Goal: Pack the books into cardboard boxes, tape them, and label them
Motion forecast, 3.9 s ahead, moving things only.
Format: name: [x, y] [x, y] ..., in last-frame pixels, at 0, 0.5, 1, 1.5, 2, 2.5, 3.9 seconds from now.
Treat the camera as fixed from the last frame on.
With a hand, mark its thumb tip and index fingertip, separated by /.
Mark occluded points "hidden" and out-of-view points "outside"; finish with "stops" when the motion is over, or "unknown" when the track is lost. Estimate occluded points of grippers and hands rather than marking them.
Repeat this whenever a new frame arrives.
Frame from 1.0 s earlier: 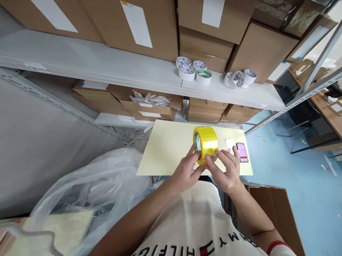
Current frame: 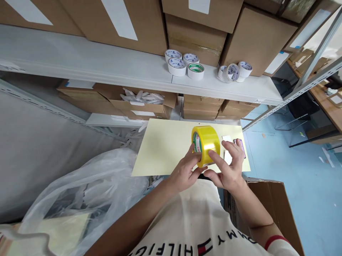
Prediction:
yellow packing tape roll: [206, 145] [207, 149] [206, 149] [203, 150] [204, 146] [215, 134] [232, 135]
left hand: [202, 165]/[210, 159] [203, 165]/[210, 163] [203, 164]/[207, 161] [196, 164]/[205, 161] [203, 160]/[206, 158] [215, 152]/[218, 149] [247, 147]/[239, 140]
right hand: [200, 172]/[204, 151] [200, 172]/[204, 141] [202, 173]/[209, 155] [200, 183]/[210, 148] [200, 168]/[202, 147] [215, 156]/[217, 140] [237, 143]/[233, 138]

